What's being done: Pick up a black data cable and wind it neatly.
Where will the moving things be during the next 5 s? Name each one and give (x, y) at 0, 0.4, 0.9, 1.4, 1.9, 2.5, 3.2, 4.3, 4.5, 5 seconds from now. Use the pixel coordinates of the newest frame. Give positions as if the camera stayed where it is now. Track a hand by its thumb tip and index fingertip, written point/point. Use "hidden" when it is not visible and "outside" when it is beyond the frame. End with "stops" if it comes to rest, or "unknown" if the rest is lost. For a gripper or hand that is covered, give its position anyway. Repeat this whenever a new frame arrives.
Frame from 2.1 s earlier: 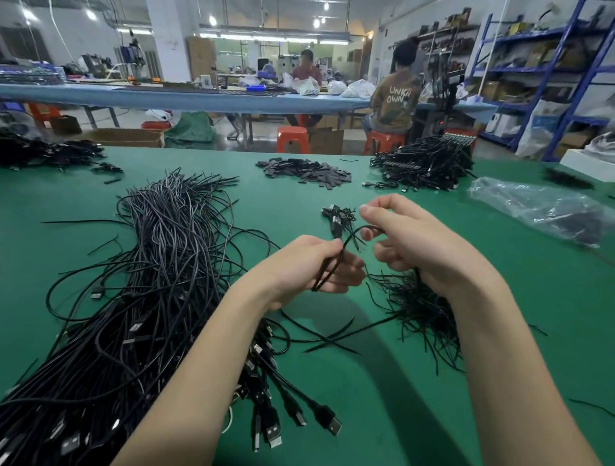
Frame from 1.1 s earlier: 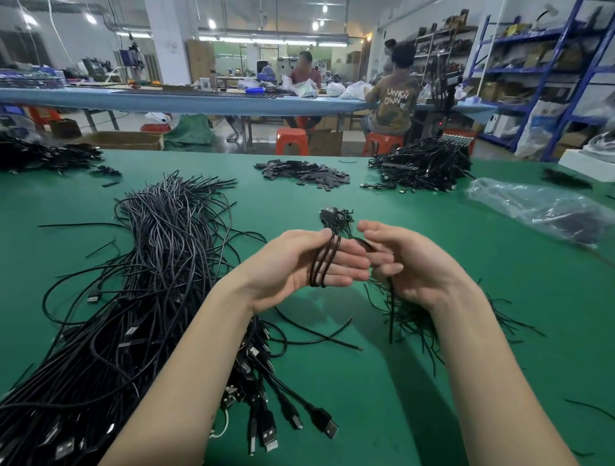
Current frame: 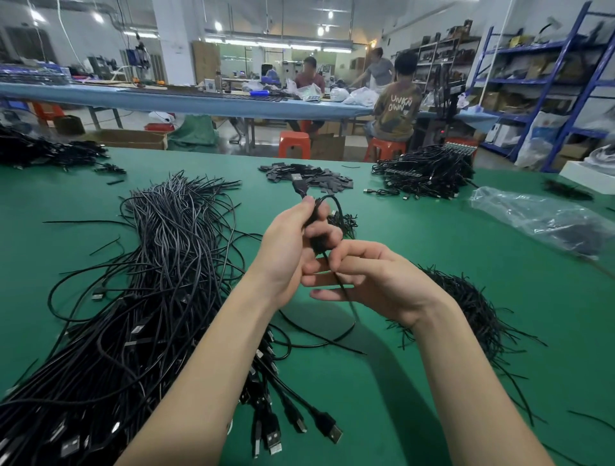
black USB data cable: (320, 229) (340, 248) (337, 235) (343, 240) (345, 259) (331, 241) (329, 239) (331, 243) (329, 238) (369, 287)
black twist tie: hidden hidden hidden hidden hidden hidden (343, 214) (331, 246) (331, 242) (371, 276)
left hand: (310, 195)/(326, 218) (329, 217)/(328, 238) (337, 232)/(350, 239) (339, 252)/(356, 242) (342, 248)/(344, 248) (322, 242)/(323, 243) (316, 241)/(315, 246) (319, 235)/(321, 244) (316, 231)/(319, 239) (367, 289)/(356, 291)
right hand: (329, 269)/(332, 270) (353, 231)/(345, 230) (345, 228)/(341, 224) (337, 230)/(336, 238) (354, 231)/(351, 245) (385, 301)/(386, 297) (353, 232)/(350, 236) (340, 256)/(350, 248) (342, 253)/(351, 245) (368, 279)/(375, 260)

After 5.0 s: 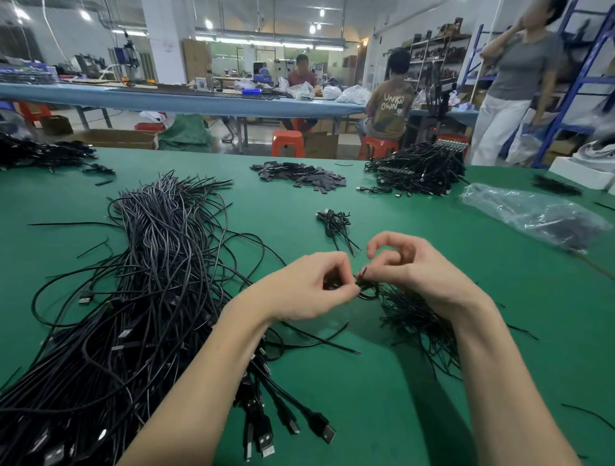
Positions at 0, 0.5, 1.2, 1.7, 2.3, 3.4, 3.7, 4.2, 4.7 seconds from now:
black USB data cable: (361, 285) (334, 252) (334, 248) (327, 249) (325, 253) (330, 244) (320, 244) (322, 248) (315, 249)
black twist tie: (362, 275) (335, 246) (335, 242) (334, 238) (333, 249) (335, 247) (326, 242) (327, 246) (321, 247)
left hand: (358, 287)/(348, 290) (331, 246)/(323, 250) (335, 249)/(336, 243) (328, 237)/(332, 238) (313, 244)/(330, 244) (332, 254)/(329, 226) (323, 246)/(321, 229) (323, 250)/(326, 230) (317, 246)/(320, 235)
right hand: (360, 278)/(367, 258) (340, 242)/(347, 240) (337, 241)/(341, 239) (341, 237)/(343, 237) (329, 247)/(331, 244) (335, 247)/(338, 243) (338, 254)/(330, 236) (333, 244)/(331, 248) (330, 255)/(325, 243)

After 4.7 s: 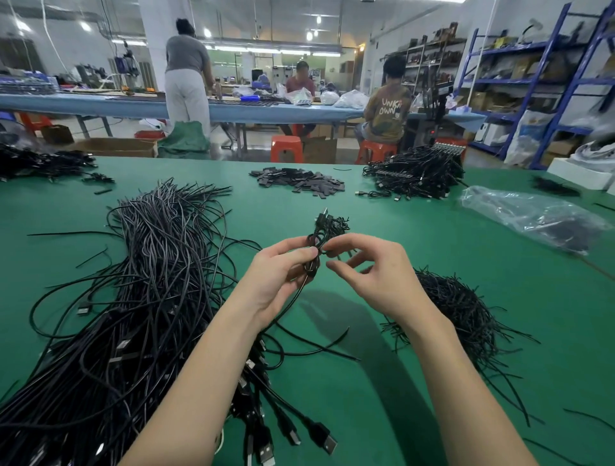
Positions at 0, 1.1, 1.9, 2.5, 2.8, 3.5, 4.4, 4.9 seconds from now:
black USB data cable: (314, 256) (317, 260) (314, 254) (321, 229) hidden hidden hidden hidden
left hand: (316, 253)/(319, 242) (320, 259)/(324, 250) (315, 255)/(305, 252) (338, 305)/(330, 302) (337, 307)/(329, 304) (283, 266)/(293, 272) (292, 254)/(292, 283) (289, 268)/(289, 288)
right hand: (329, 262)/(324, 250) (334, 265)/(330, 253) (320, 263)/(324, 257) (315, 245)/(318, 234) (306, 245)/(309, 236) (287, 322)/(282, 321) (256, 336)/(261, 320) (306, 277)/(299, 281)

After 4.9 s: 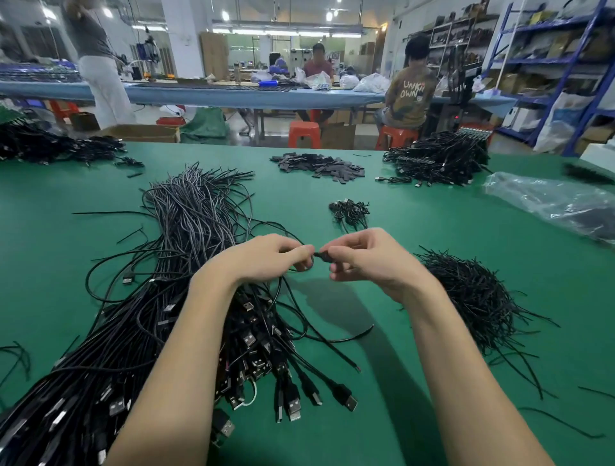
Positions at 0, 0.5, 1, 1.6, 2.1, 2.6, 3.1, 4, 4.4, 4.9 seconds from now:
black USB data cable: (317, 256) (335, 193) (373, 244) (345, 265) (367, 245) (326, 232) (337, 234) (342, 255) (355, 258) (329, 224)
left hand: (314, 245)/(313, 265) (336, 198)/(350, 220) (332, 187)/(344, 192) (319, 190)/(348, 195) (370, 232)/(393, 260) (319, 188)/(358, 188) (333, 201)/(364, 212) (358, 224)/(377, 257) (360, 249)/(366, 279) (320, 195)/(355, 200)
right hand: (330, 254)/(324, 259) (364, 234)/(354, 218) (383, 248)/(372, 269) (367, 284)/(357, 300) (391, 208)/(387, 214) (363, 292)/(370, 287) (352, 221)/(347, 217) (375, 233)/(377, 228) (399, 257)/(378, 257) (356, 265)/(355, 267)

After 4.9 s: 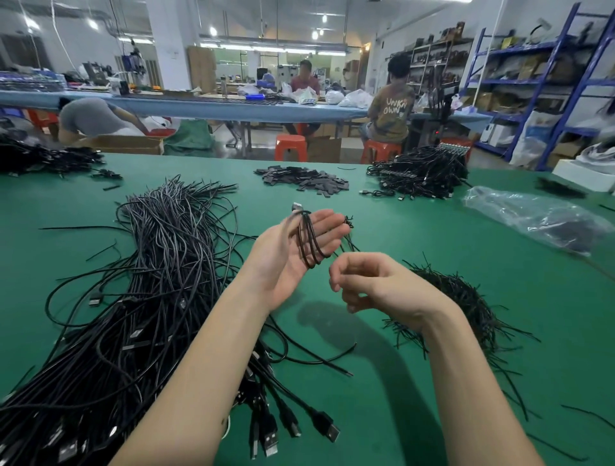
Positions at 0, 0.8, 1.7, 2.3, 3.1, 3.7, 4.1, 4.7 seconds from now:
black USB data cable: (308, 240) (296, 247) (324, 272) (322, 256) (327, 257) (334, 245) (349, 251) (328, 248)
left hand: (300, 211)/(334, 216) (286, 210)/(308, 224) (334, 243)/(348, 279) (318, 232)/(345, 259) (314, 219)/(324, 247) (326, 256)/(333, 252) (343, 249)/(340, 250) (315, 261)/(314, 255)
right hand: (337, 283)/(334, 285) (329, 247)/(335, 264) (351, 244)/(351, 251) (348, 251)/(334, 249) (333, 249)/(333, 240) (330, 239)/(327, 242) (348, 243)/(347, 251) (380, 312)/(389, 302)

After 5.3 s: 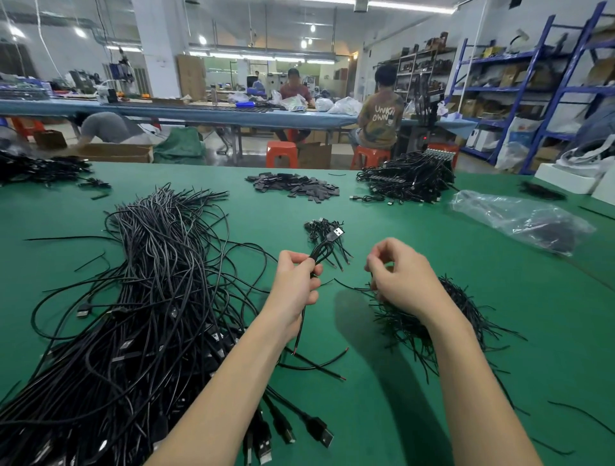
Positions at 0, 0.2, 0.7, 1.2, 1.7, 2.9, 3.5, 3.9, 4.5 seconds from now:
black USB data cable: (319, 255) (319, 255) (321, 262) (325, 260) (335, 257) (316, 258) (318, 260) (330, 264) (326, 260)
black twist tie: (371, 267) (367, 253) (322, 260) (323, 261) (338, 264) (322, 255) (322, 256) (334, 254) (333, 255)
left hand: (309, 266)/(307, 261) (309, 266)/(306, 262) (314, 265)/(312, 263) (313, 251)/(311, 260) (326, 249)/(318, 260) (322, 262)/(326, 253) (321, 267)/(318, 244) (320, 254)/(333, 253) (321, 258)/(334, 256)
right hand: (369, 256)/(369, 262) (371, 256)/(364, 253) (332, 261)/(332, 258) (330, 264)/(329, 262) (339, 270)/(333, 268) (325, 256)/(327, 256) (326, 257)/(328, 262) (333, 255)/(335, 256) (331, 254)/(336, 257)

